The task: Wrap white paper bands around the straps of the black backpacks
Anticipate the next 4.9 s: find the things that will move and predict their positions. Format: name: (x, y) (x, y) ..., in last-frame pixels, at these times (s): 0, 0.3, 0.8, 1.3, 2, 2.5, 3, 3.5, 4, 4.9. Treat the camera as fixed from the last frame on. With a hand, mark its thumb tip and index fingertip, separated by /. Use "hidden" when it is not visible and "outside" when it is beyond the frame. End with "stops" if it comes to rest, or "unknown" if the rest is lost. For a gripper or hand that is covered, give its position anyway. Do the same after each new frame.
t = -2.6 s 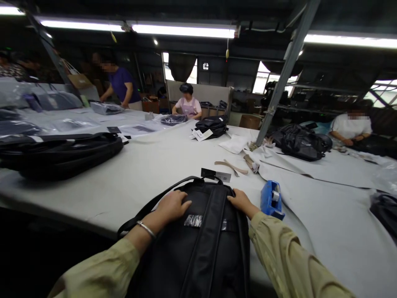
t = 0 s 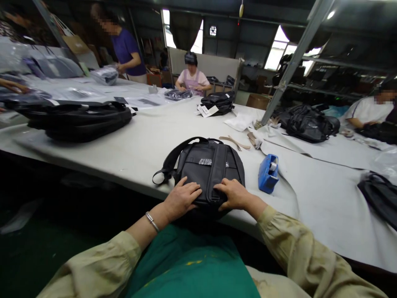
black backpack: (206, 174) (209, 174) (208, 173) (212, 164) (209, 166) (211, 165) (210, 167) (212, 168) (210, 170) (208, 168)
left hand: (198, 204)/(203, 193) (196, 203)/(202, 191) (198, 195)/(199, 191) (208, 170)/(204, 165) (196, 176)/(196, 173) (192, 175)/(193, 177) (191, 181)/(194, 182) (184, 187)/(194, 178) (186, 185)/(194, 181) (206, 203)/(214, 182)
right hand: (220, 210)/(214, 190) (246, 195)/(243, 191) (221, 199)/(217, 190) (227, 179)/(224, 168) (215, 179)/(214, 175) (234, 177)/(232, 177) (237, 183)/(233, 178) (234, 187)/(227, 181) (236, 189)/(226, 183) (207, 200)/(212, 179)

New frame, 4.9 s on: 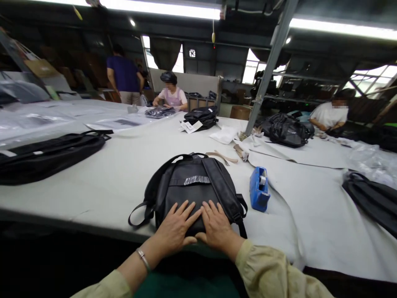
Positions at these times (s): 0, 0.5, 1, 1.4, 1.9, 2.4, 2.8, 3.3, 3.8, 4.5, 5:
black backpack: (195, 195) (194, 196) (194, 199) (194, 198) (197, 203) stops
left hand: (196, 239)/(203, 211) (189, 242)/(204, 220) (217, 197)/(210, 206) (222, 204)/(214, 208) (230, 184)/(226, 181) (225, 158)/(227, 165) (222, 153)/(231, 157) (219, 152)/(227, 153) (220, 151)/(222, 154) (214, 150)/(220, 150) (215, 155)/(223, 158)
right hand: (197, 236)/(201, 207) (224, 221)/(221, 206) (222, 201)/(223, 192) (216, 195)/(220, 197) (235, 173)/(231, 171) (229, 176)/(227, 177) (227, 182)/(222, 186) (239, 177)/(236, 180) (247, 168)/(245, 172) (233, 171)/(235, 174) (226, 170)/(228, 175)

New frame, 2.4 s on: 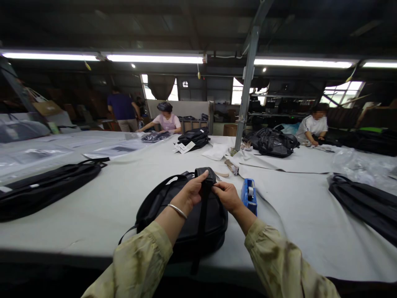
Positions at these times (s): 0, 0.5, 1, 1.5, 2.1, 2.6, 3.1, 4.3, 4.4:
left hand: (208, 172)/(211, 178) (205, 168)/(214, 171) (202, 168)/(210, 168) (203, 166)/(206, 169) (198, 166)/(204, 166) (199, 170)/(207, 172) (200, 171)/(205, 174) (198, 166)/(201, 168) unknown
right hand: (213, 188)/(212, 190) (209, 193)/(207, 198) (218, 187)/(217, 190) (226, 179)/(225, 182) (215, 182)/(217, 185) (209, 183)/(212, 187) (210, 181)/(212, 183) (206, 187)/(215, 191) (208, 193)/(217, 197)

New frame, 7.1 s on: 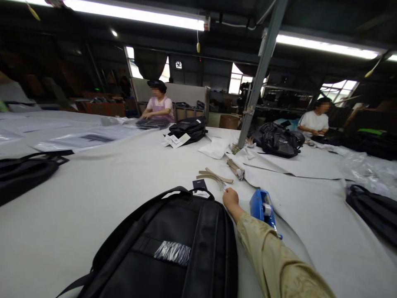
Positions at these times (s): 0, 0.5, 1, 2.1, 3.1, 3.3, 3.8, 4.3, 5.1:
black backpack: hidden hidden (168, 280) outside outside outside outside outside outside
white paper band: (216, 179) (215, 180) (237, 267) outside outside outside outside outside outside
right hand: (226, 193)/(224, 193) (221, 188)/(220, 191) (255, 271)/(263, 292) outside outside outside outside/(188, 297) outside outside

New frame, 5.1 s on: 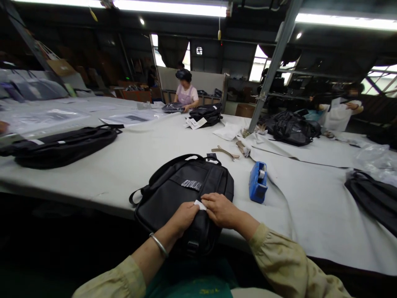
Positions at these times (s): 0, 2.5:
right hand: (206, 212)/(200, 204) (263, 196)/(262, 199)

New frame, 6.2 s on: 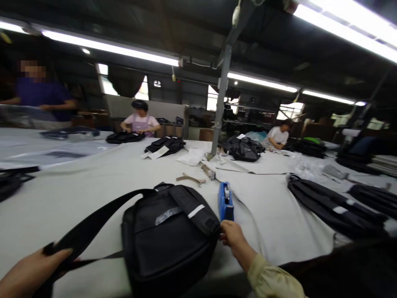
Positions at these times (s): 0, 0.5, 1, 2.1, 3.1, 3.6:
black backpack: (169, 236) (172, 241) (173, 238) (173, 245) stops
right hand: (220, 228)/(220, 232) (175, 242)/(174, 238) (145, 242)/(152, 243) (154, 225)/(159, 225) (145, 209)/(146, 210) (141, 209)/(142, 210)

